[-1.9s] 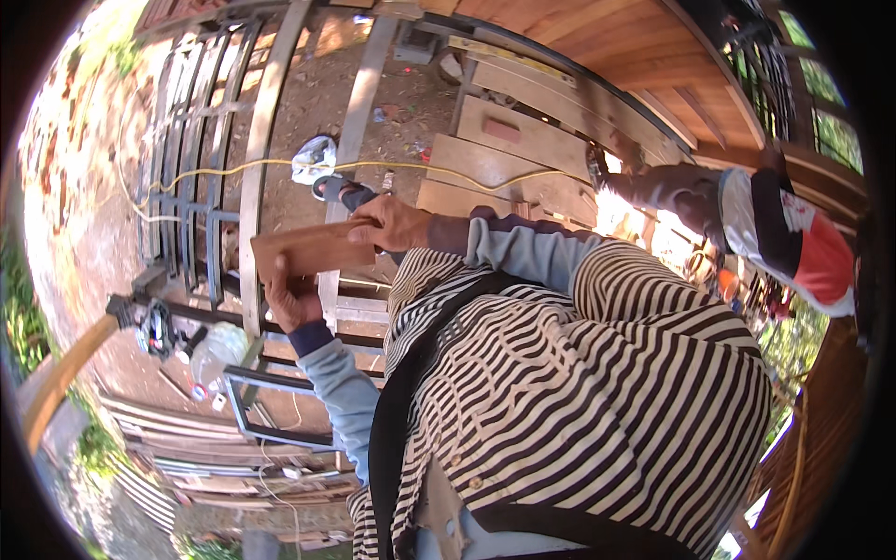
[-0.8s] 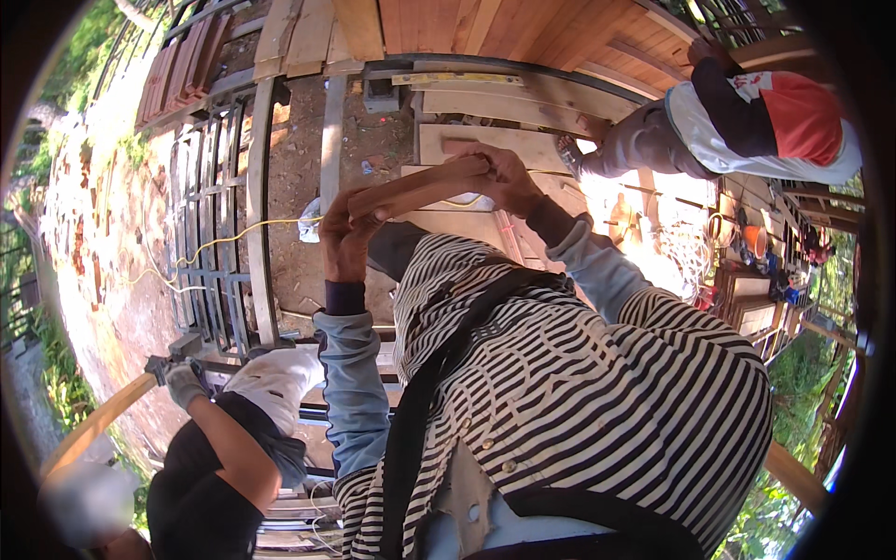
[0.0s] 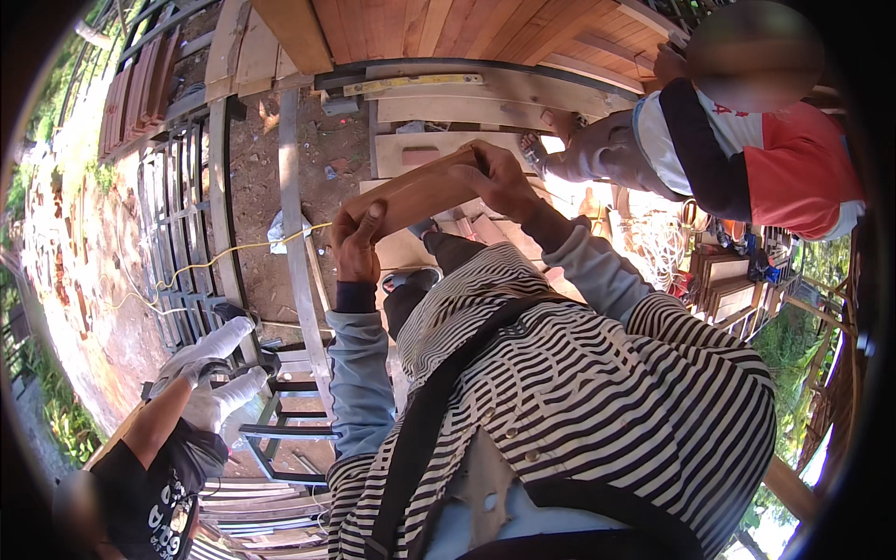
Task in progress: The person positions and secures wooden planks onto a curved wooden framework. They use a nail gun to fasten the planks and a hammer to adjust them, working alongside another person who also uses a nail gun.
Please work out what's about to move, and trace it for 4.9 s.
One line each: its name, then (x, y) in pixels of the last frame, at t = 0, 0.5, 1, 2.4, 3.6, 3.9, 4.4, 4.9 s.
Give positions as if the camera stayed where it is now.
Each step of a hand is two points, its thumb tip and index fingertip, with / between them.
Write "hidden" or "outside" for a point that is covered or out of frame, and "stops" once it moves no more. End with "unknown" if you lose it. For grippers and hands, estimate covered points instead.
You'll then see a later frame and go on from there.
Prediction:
short reddish-brown wooden plank: (413, 196) (429, 220) (416, 213) (447, 136) (447, 147) (447, 147) (447, 147) hidden
left hand: (376, 208)/(370, 198) (398, 233)/(391, 222) (394, 223)/(390, 215) (418, 259)/(411, 267) (421, 296)/(417, 296) (381, 344)/(381, 343) (338, 357)/(346, 355) (256, 373)/(263, 370)
right hand: (455, 176)/(454, 164) (459, 212)/(460, 206) (446, 211)/(451, 201) (470, 142)/(473, 143) (485, 231)/(492, 233) (437, 232)/(449, 226) (378, 253)/(391, 251) (215, 235)/(223, 233)

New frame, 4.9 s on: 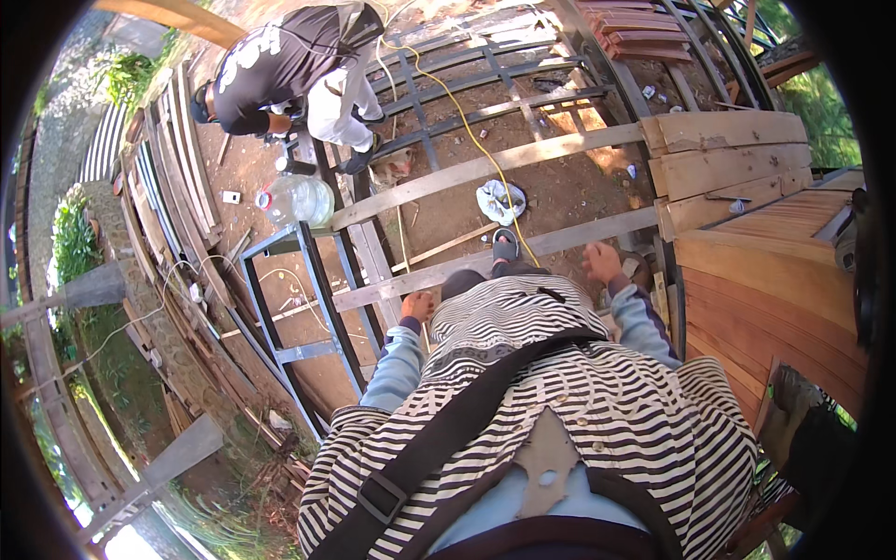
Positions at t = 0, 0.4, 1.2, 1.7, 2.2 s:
left hand: (430, 293)/(430, 294) (419, 205)/(418, 211) (337, 1)/outside (334, 24)/(318, 15) outside
right hand: (589, 249)/(585, 251) (566, 167)/(563, 172) (544, 94)/(545, 104) (546, 17)/(545, 23) outside/(488, 3)

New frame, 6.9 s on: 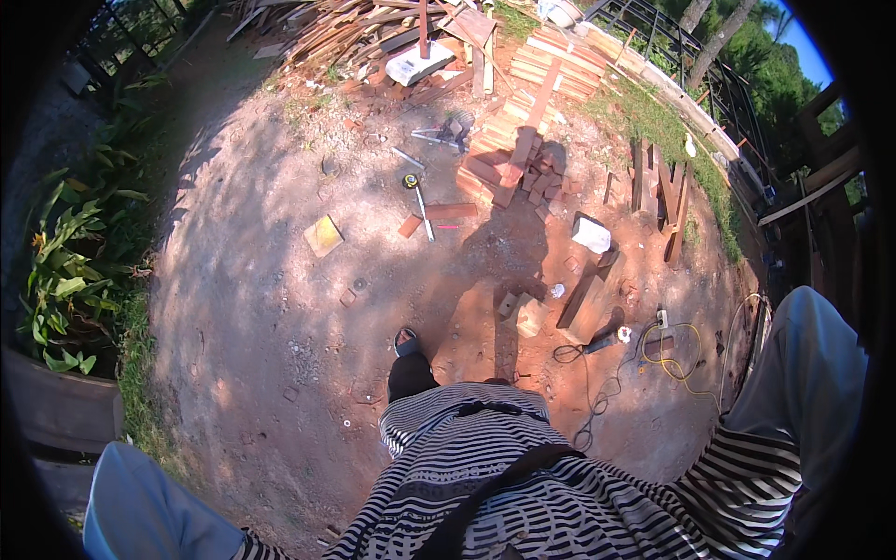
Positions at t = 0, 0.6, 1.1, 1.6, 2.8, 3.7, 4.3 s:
yellow and black tape measure: (410, 181) (410, 181) (410, 181) (410, 181) (406, 187) (388, 204) (413, 204)

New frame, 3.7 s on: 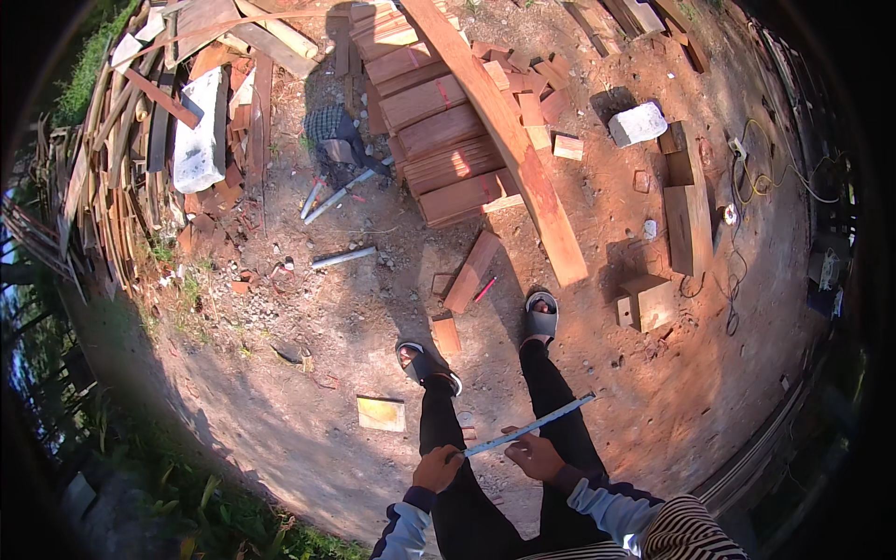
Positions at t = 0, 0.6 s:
yellow and black tape measure: (454, 456) (529, 519)
left hand: (461, 457)/(458, 455) (538, 524)/(540, 519)
right hand: (511, 450)/(509, 436) (599, 500)/(584, 503)

